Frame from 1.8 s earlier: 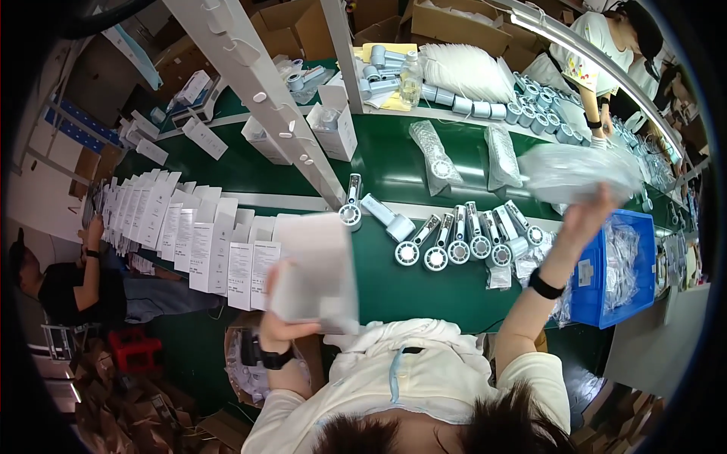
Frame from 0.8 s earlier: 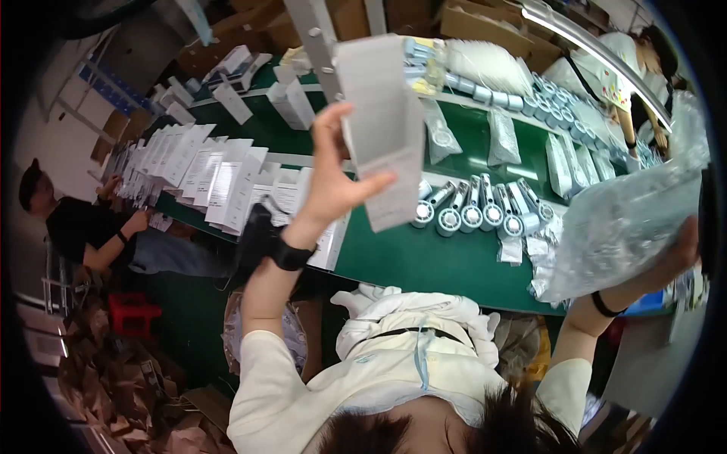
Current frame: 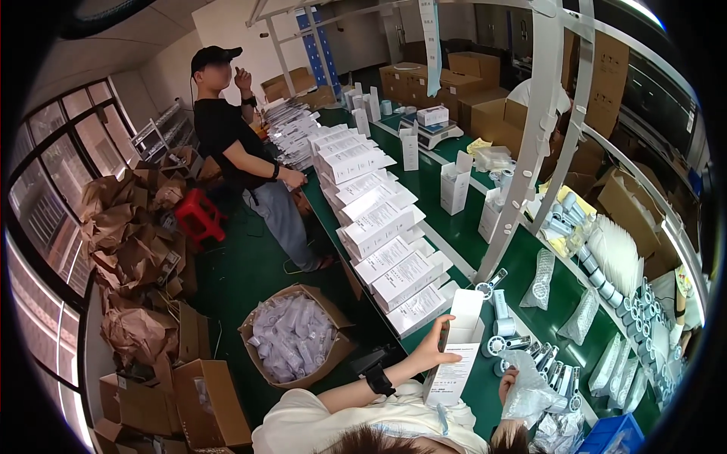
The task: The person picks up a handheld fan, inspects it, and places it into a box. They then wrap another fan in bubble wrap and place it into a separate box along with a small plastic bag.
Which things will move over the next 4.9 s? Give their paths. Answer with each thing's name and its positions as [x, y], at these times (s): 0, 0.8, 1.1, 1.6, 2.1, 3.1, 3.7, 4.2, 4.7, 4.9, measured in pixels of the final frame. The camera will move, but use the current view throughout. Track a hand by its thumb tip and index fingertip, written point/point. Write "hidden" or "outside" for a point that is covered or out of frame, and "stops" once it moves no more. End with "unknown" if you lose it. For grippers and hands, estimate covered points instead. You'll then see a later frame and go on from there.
white product box: [454, 354] [466, 360] [470, 358] [470, 358] [490, 340] [460, 337] [445, 353] [447, 336] [455, 333] [472, 331]
bubble-wrapped handheld fan: [527, 389] [507, 379] [508, 378] [507, 382] [540, 345] [456, 341] [441, 354] [439, 336] [453, 334] [469, 332]
bubble-wrapped handheld fan: [540, 280] [540, 280] [540, 280] [540, 280] [540, 280] [540, 280] [507, 240] [570, 307] [564, 315] [564, 315]
bubble-wrapped handheld fan: [580, 317] [580, 317] [580, 317] [580, 317] [580, 317] [580, 317] [580, 317] [592, 314] [579, 332] [579, 332]
left hand: [461, 358]/[455, 317] [475, 364]/[472, 323] [480, 362]/[477, 321] [479, 360]/[474, 320] [481, 362]/[483, 329] [451, 362]/[451, 332] [437, 374]/[439, 343] [437, 356]/[436, 324] [446, 351]/[447, 315] [463, 346]/[471, 320]
right hand: [539, 369]/[527, 363] [517, 352]/[505, 348] [506, 354]/[499, 354] [511, 358]/[503, 356] [559, 347]/[570, 352] [479, 352]/[489, 331] [479, 253]/[489, 245] [550, 313]/[558, 311] [582, 415]/[589, 410] [560, 438]/[566, 437]

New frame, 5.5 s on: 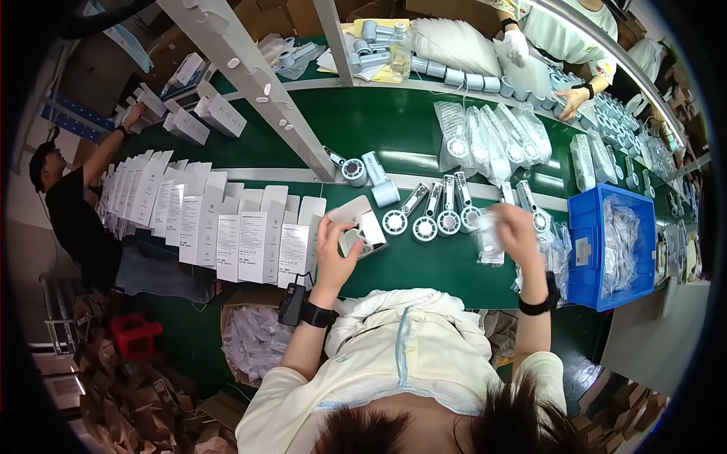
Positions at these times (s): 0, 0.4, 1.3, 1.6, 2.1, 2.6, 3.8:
white product box: [359, 229] [353, 226] [354, 229] [355, 230] [354, 228] [366, 132] [318, 104]
bubble-wrapped handheld fan: [453, 136] [453, 136] [453, 136] [453, 136] [453, 136] [453, 136] [386, 126]
small plastic accessory bag: [490, 233] [387, 241] [362, 236] [363, 241] [358, 237] [373, 148] [344, 120]
white product box: [257, 239] [257, 239] [257, 239] [257, 239] [257, 239] [257, 239] [256, 224]
left hand: [360, 243]/[352, 232] [356, 236]/[351, 235] [353, 238]/[352, 232] [348, 236]/[345, 233] [348, 235]/[344, 233] [275, 225]/[244, 207] [277, 257]/[238, 236]
right hand: [502, 222]/[493, 209] [378, 233]/[365, 229] [374, 230]/[375, 226] [373, 239]/[370, 231] [371, 252]/[368, 231] [362, 173]/[386, 115] [371, 109]/[375, 103]

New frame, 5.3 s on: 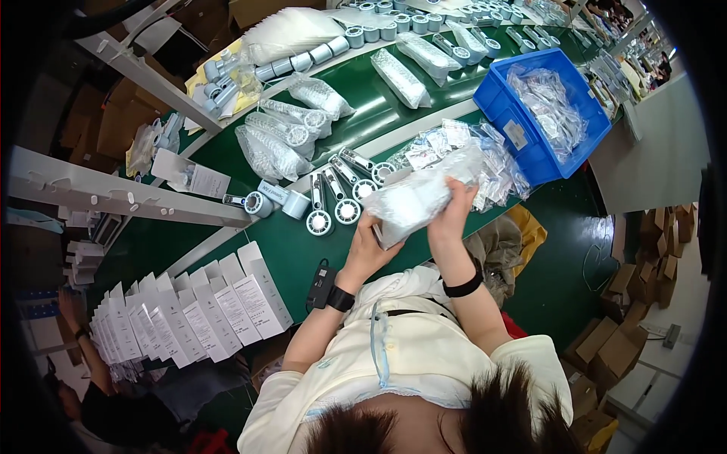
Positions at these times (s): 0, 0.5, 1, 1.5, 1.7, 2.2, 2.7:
bubble-wrapped handheld fan: [420, 195] [378, 226] [371, 231] [364, 231] [361, 228] [340, 211] [317, 194]
white product box: [384, 233] [371, 228] [368, 237] [365, 232] [363, 232] [359, 233] [324, 189]
small plastic accessory bag: hidden hidden [453, 169] [434, 170] [363, 239] [360, 242] [337, 214]
left hand: [398, 244]/[377, 219] [384, 255]/[355, 239] [364, 251]/[358, 250] [357, 236]/[350, 235] [352, 238]/[348, 235] [349, 238]/[345, 237] [281, 218]/[275, 209]
right hand: [455, 179]/[468, 165] [449, 175]/[454, 153] [453, 178]/[454, 169] [437, 182]/[444, 175] [391, 237]/[386, 229] [376, 260]/[367, 255] [342, 233]/[348, 146]

